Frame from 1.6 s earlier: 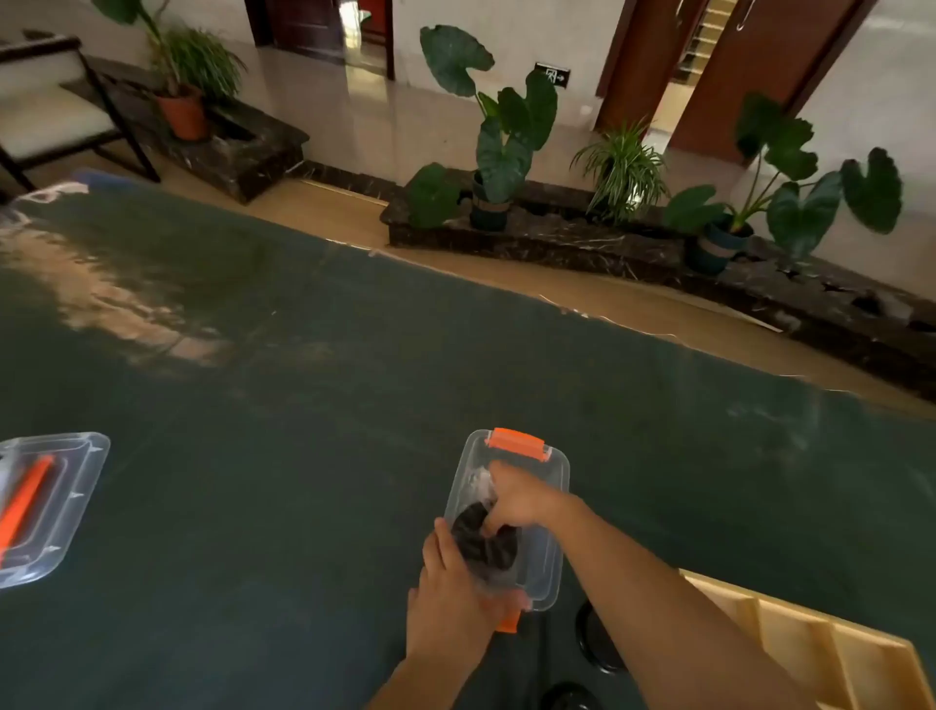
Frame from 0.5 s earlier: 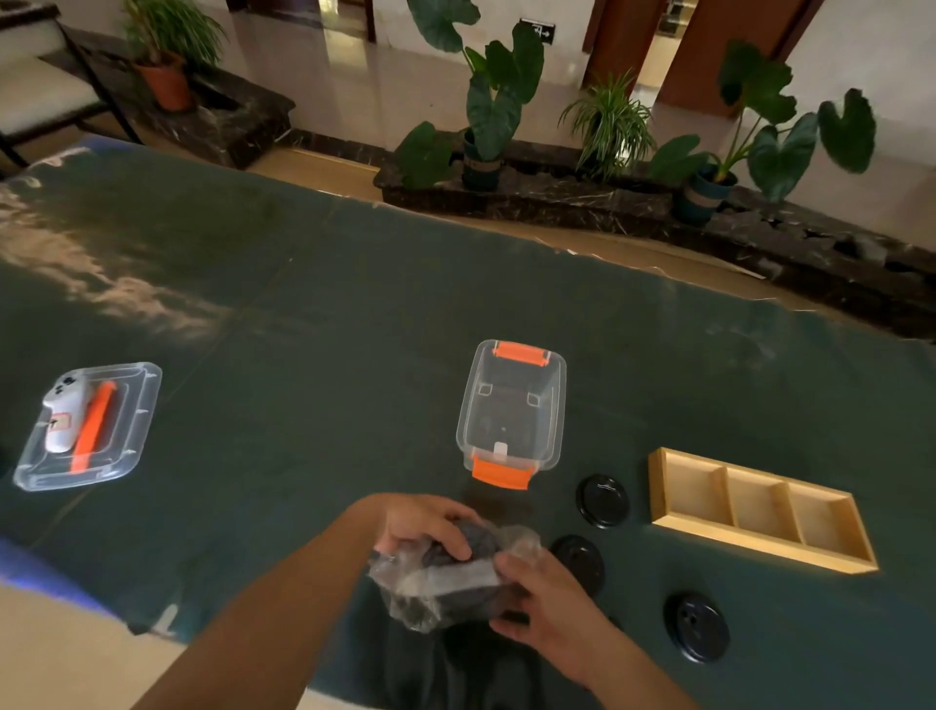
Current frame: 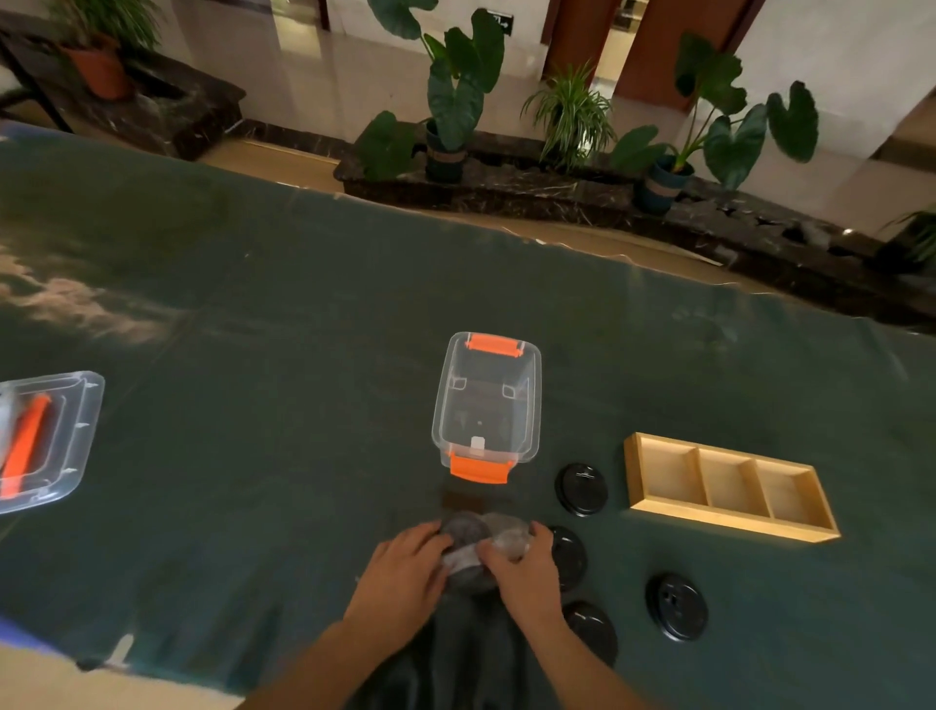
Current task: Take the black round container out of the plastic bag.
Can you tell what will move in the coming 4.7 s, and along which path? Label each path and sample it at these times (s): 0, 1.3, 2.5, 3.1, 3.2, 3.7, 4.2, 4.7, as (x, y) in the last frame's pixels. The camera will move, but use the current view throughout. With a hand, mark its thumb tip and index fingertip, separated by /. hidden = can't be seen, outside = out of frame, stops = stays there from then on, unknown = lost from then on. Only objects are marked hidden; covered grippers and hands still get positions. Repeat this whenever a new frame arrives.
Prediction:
clear plastic bag: (480, 550) (468, 561) (461, 554) (442, 562) (441, 562) (462, 554) (490, 559) (476, 554)
left hand: (445, 567)/(452, 542) (446, 566)/(453, 546) (448, 515)/(464, 499) (464, 525)/(468, 521) (467, 533)/(468, 522) (454, 452)/(456, 462) (451, 498)/(455, 498) (368, 568)/(398, 530)
right hand: (476, 547)/(519, 525) (484, 525)/(473, 528) (494, 491)/(479, 496) (473, 525)/(465, 542) (475, 526)/(467, 541) (490, 612)/(488, 622) (547, 603)/(551, 596) (564, 561)/(557, 528)

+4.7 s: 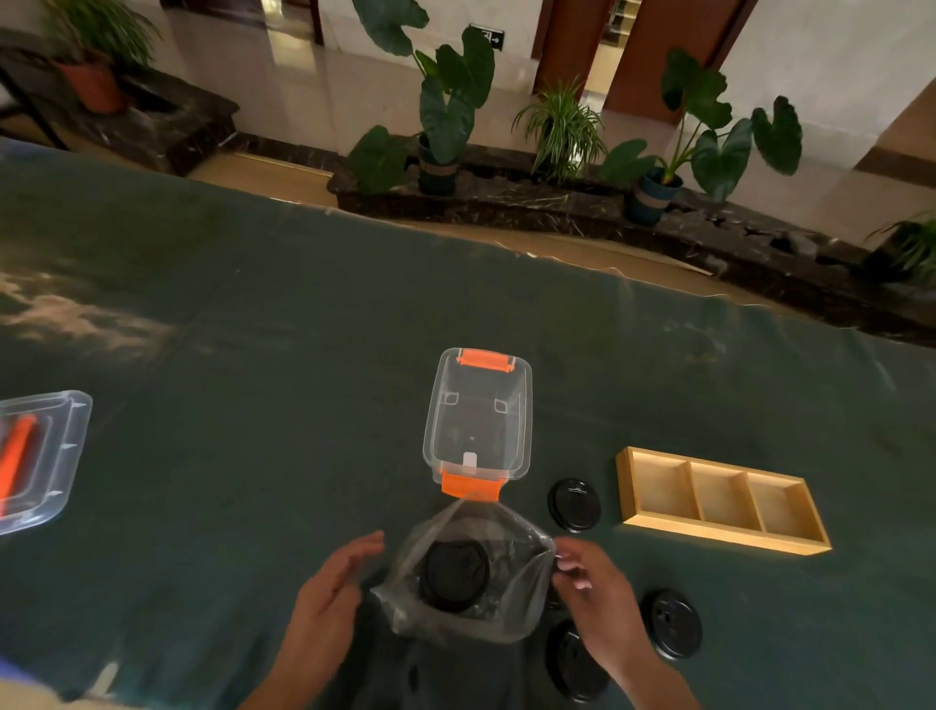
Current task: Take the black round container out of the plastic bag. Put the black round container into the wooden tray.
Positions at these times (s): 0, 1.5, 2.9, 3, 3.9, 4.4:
clear plastic bag: (468, 574) (457, 585) (448, 588) (449, 588) (446, 570) (446, 570)
stack of black round lids: (453, 574) (460, 562) (467, 567) (468, 567) (475, 573) (716, 519)
left hand: (358, 591)/(388, 552) (460, 630)/(454, 524) (419, 564)/(434, 527) (432, 563)/(440, 542) (463, 584)/(451, 531) (613, 504)/(608, 499)
right hand: (556, 580)/(549, 547) (498, 594)/(482, 543) (454, 594)/(471, 571) (454, 595)/(472, 570) (467, 618)/(476, 541) (622, 574)/(671, 530)

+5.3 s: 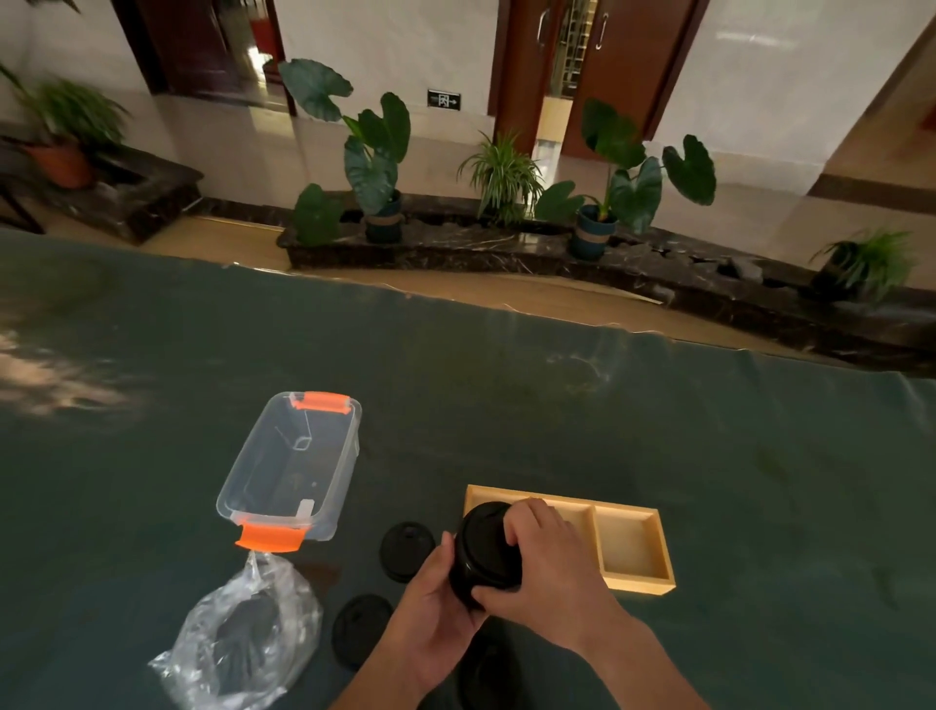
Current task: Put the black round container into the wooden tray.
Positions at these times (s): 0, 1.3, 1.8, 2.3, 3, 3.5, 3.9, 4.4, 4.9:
stack of black round lids: (488, 550) (417, 549) (546, 545) (582, 540) (471, 531) (529, 535) (646, 546) (640, 539) (633, 543)
left hand: (456, 533)/(487, 535) (381, 535)/(418, 526) (527, 525)/(556, 528) (552, 533)/(574, 533) (440, 521)/(468, 514) (502, 522)/(522, 519) (620, 518)/(633, 530) (631, 521)/(626, 533) (620, 522)/(607, 526)
right hand: (475, 599)/(508, 551) (482, 516)/(504, 501) (540, 595)/(559, 527) (584, 573)/(620, 535) (541, 552)/(566, 512) (599, 518)/(592, 535) (668, 560)/(668, 558) (647, 553)/(660, 567) (647, 558)/(663, 560)

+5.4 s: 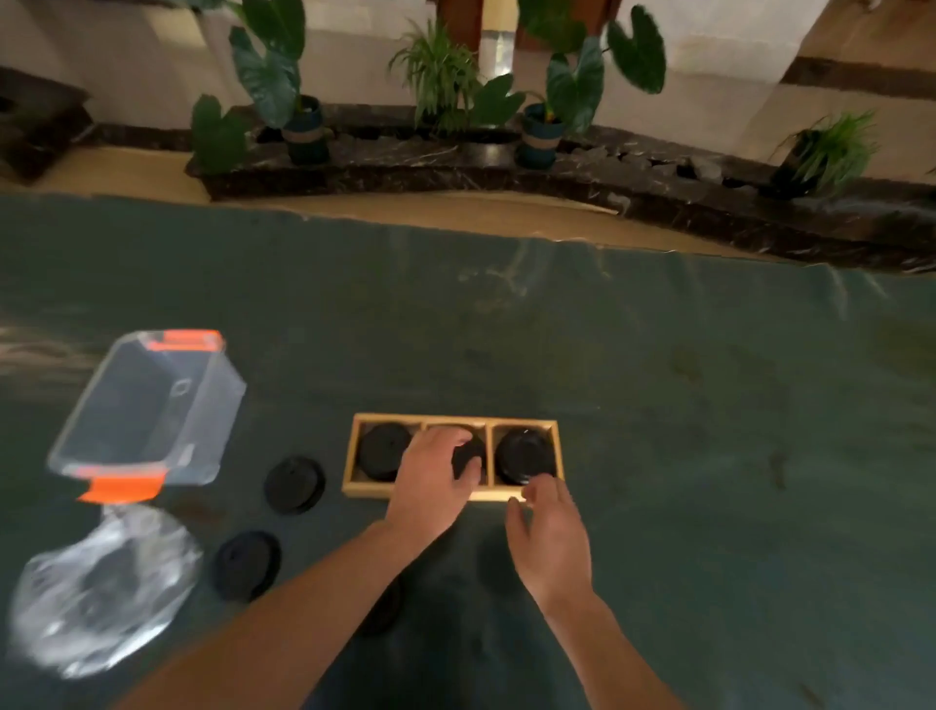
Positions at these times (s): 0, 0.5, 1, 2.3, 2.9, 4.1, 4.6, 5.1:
black round lid: (246, 565) (246, 565) (246, 565) (246, 565) (246, 565) (252, 543) (292, 489) (291, 486)
black round lid: (380, 608) (252, 665) (238, 664) (222, 660) (232, 635) (242, 540) (285, 485) (286, 483)
black round lid: hidden (361, 610) (352, 609) (227, 651) (233, 630) (244, 536) (287, 483) (288, 481)
left hand: (474, 462)/(467, 441) (303, 673)/(268, 632) (270, 684)/(211, 641) (237, 690)/(211, 640) (244, 675)/(212, 604) (246, 579)/(229, 513) (276, 519)/(278, 457) (279, 514)/(275, 457)
right hand: (514, 501)/(522, 502) (356, 650)/(381, 586) (344, 642)/(365, 587) (208, 686)/(252, 601) (261, 608)/(253, 590) (276, 528)/(278, 514) (306, 486)/(307, 485) (305, 485)/(320, 475)

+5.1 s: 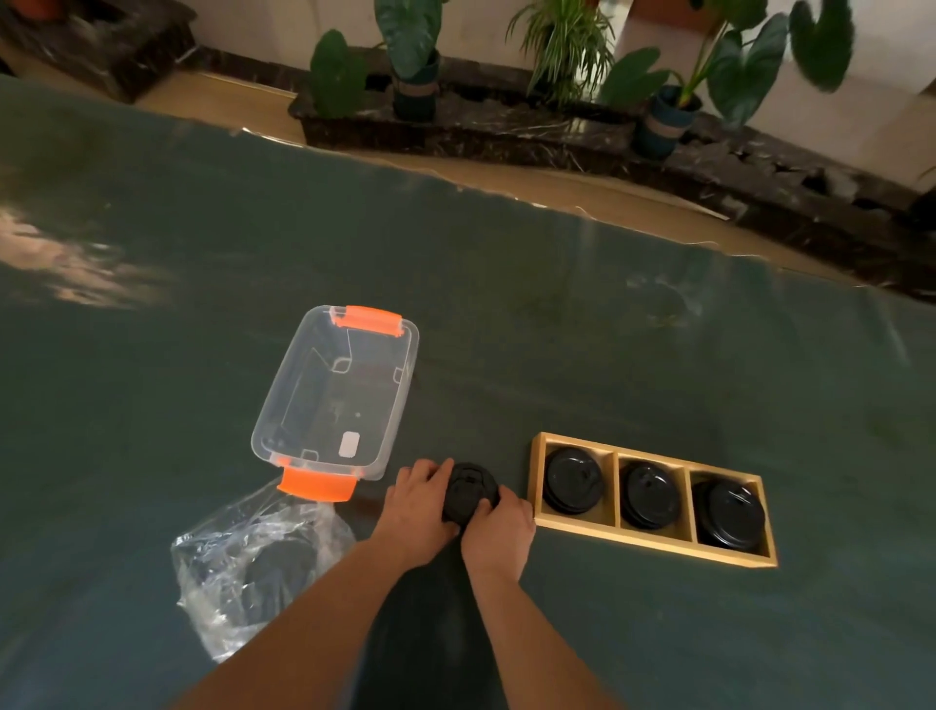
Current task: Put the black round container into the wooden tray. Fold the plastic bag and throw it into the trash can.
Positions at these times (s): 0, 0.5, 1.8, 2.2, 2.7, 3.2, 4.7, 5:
clear plastic bag: (256, 568) (256, 568) (256, 568) (256, 568) (256, 568) (235, 635) outside outside
black round lid: (469, 498) (525, 527) (658, 498) (660, 504) hidden hidden hidden hidden
black round lid: (469, 495) (527, 524) (659, 496) (660, 501) hidden hidden hidden hidden
black round lid: (469, 493) (528, 523) (659, 494) (659, 500) hidden hidden hidden hidden
black round lid: (469, 490) (526, 519) (655, 491) stops
left hand: (457, 524)/(448, 458) (515, 571)/(513, 485) (676, 522)/(632, 487) (667, 534)/(603, 467) (192, 599)/(160, 596) (97, 568)/(131, 573) (270, 525)/(312, 494) (304, 468)/(294, 494)
right hand: (492, 500)/(499, 488) (552, 532)/(548, 514) (682, 478)/(668, 468) (681, 484)/(678, 458) (362, 555)/(389, 582) (323, 590)/(314, 614) (484, 592)/(487, 605) (498, 590)/(500, 604)

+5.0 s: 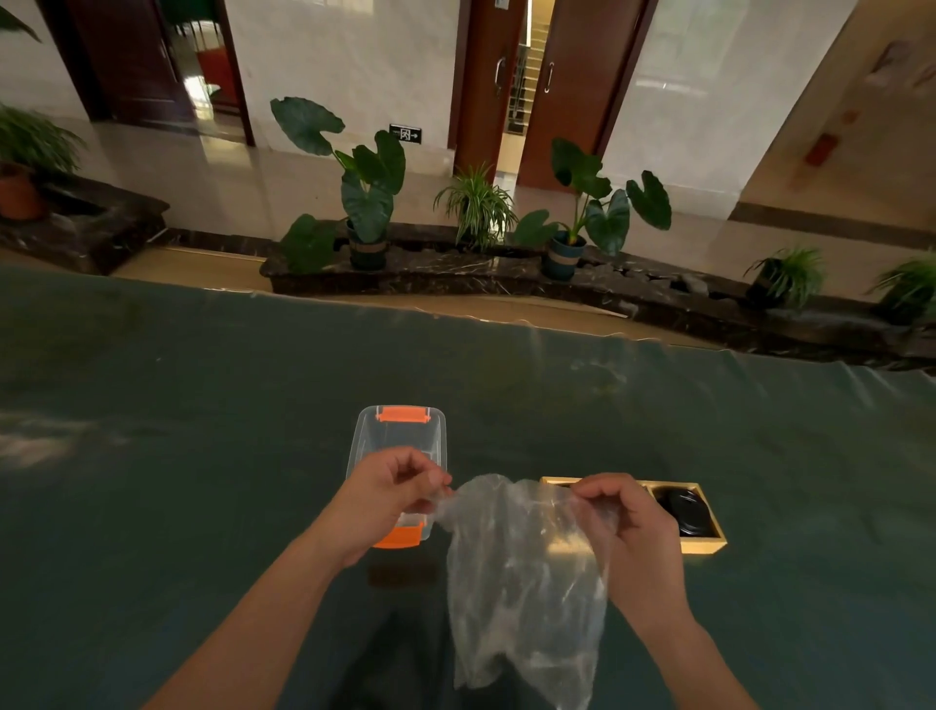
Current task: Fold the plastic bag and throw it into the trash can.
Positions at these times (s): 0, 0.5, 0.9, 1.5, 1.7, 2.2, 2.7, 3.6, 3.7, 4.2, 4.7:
clear plastic bag: (526, 586) (496, 576) (470, 551) (496, 578) (489, 595) (496, 623) (490, 671) (479, 677) (481, 677) (482, 704) (483, 680)
left hand: (437, 476)/(441, 485) (387, 438)/(394, 451) (352, 453)/(363, 460) (369, 456)/(379, 459) (371, 457)/(382, 462) (421, 638)/(414, 615) outside/(385, 701) (446, 682)/(418, 622) (469, 689)/(446, 629) (460, 674)/(441, 612) (400, 638)/(368, 606)
right hand: (568, 502)/(574, 494) (650, 513)/(644, 506) (539, 655)/(536, 656) (595, 640)/(588, 652) (586, 625)/(572, 641) (591, 674)/(586, 686) outside (501, 660)/(519, 611) (482, 659)/(495, 607) (484, 646)/(494, 597) (567, 640)/(594, 607)

